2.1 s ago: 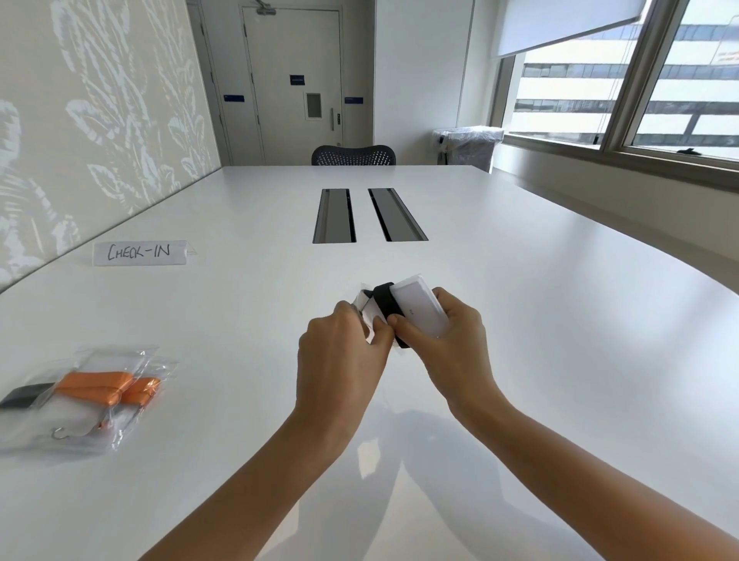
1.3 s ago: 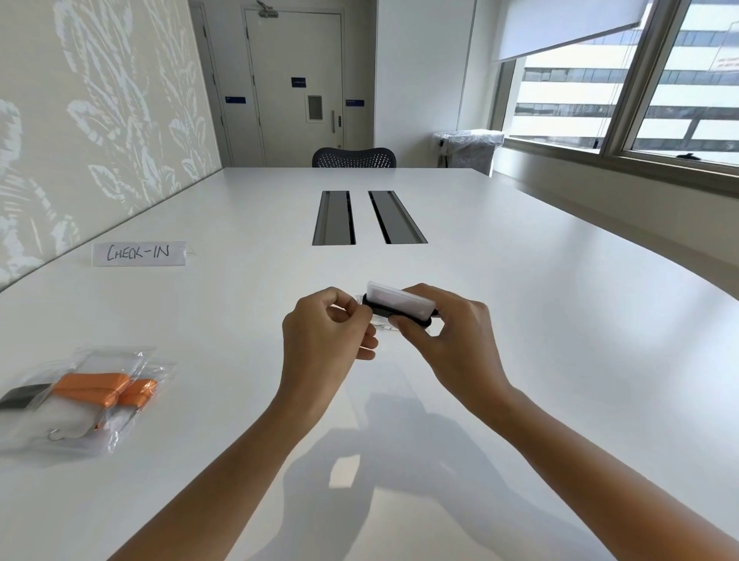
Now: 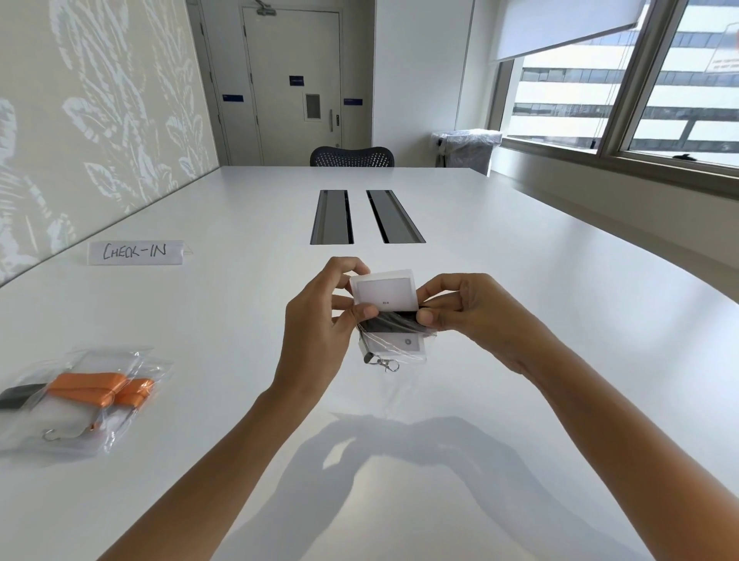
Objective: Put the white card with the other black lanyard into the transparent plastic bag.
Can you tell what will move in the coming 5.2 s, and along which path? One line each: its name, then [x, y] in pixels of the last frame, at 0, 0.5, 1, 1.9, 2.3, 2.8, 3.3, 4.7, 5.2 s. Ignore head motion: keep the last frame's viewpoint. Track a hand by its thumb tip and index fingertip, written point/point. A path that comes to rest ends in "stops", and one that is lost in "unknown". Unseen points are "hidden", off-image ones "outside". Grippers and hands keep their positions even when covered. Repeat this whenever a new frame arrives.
white card with black lanyard: [389, 316] [384, 307] [379, 302] [375, 315] [379, 311] [379, 324] [377, 347] [415, 365] [396, 344]
transparent plastic zip bag: [395, 360] [388, 356] [379, 351] [378, 352] [379, 345] [384, 346] [377, 352] [417, 361] [399, 345]
left hand: [373, 306]/[367, 273] [363, 289]/[366, 260] [356, 282]/[367, 257] [353, 282]/[375, 269] [360, 276]/[366, 266] [354, 271]/[362, 265] [363, 281]/[368, 286] [366, 325]/[373, 326] [361, 301]/[356, 294]
right hand: [415, 320]/[415, 310] [411, 327]/[413, 297] [414, 315]/[419, 304] [425, 311]/[411, 307] [427, 302]/[420, 302] [428, 293]/[403, 274] [435, 301]/[417, 302] [438, 303]/[425, 307] [427, 296]/[417, 295]

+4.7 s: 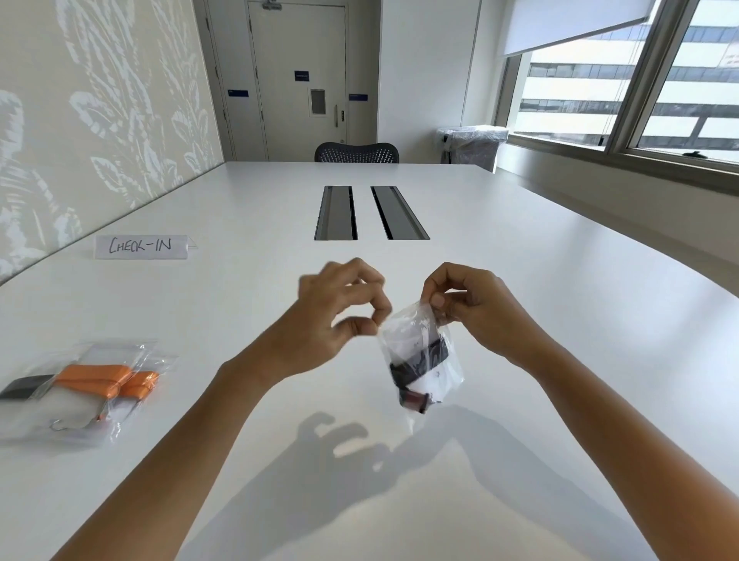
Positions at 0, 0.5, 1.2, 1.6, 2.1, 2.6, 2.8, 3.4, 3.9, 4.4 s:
white card with black lanyard: [418, 361] [399, 340] [388, 354] [396, 340] [384, 369] [263, 385] [199, 395] outside [34, 370] [33, 385]
transparent plastic zip bag: [420, 357] [402, 341] [389, 356] [396, 342] [385, 373] [265, 391] [202, 403] outside [38, 372] [37, 385]
bagged card with black lanyard: [25, 397] [25, 397] [25, 397] [25, 397] [25, 397] [25, 397] [25, 397] [25, 397] [25, 397] [27, 420]
left hand: [369, 321]/[376, 322] [365, 297]/[360, 289] [387, 300]/[385, 301] [358, 272]/[358, 279] [278, 371]/[290, 364] [154, 424]/[170, 409] [83, 412]/[122, 408] outside [20, 350]/[10, 361] [42, 374]/outside
right hand: [441, 300]/[428, 303] [430, 292]/[420, 291] [402, 311]/[402, 299] [405, 299]/[410, 303] [387, 321]/[388, 326] [263, 338]/[266, 340] [196, 346]/[201, 348] [114, 336]/[99, 333] [150, 354]/[164, 345] [97, 364]/[128, 376]

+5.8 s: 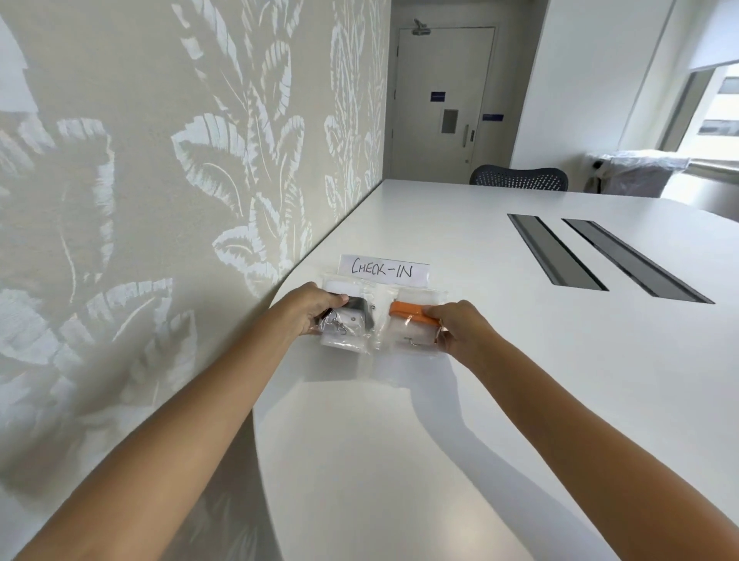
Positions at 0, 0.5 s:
bagged cards with orange lanyards: [413, 320] [401, 308]
right hand: [421, 314]/[422, 311] [410, 298]/[416, 300]

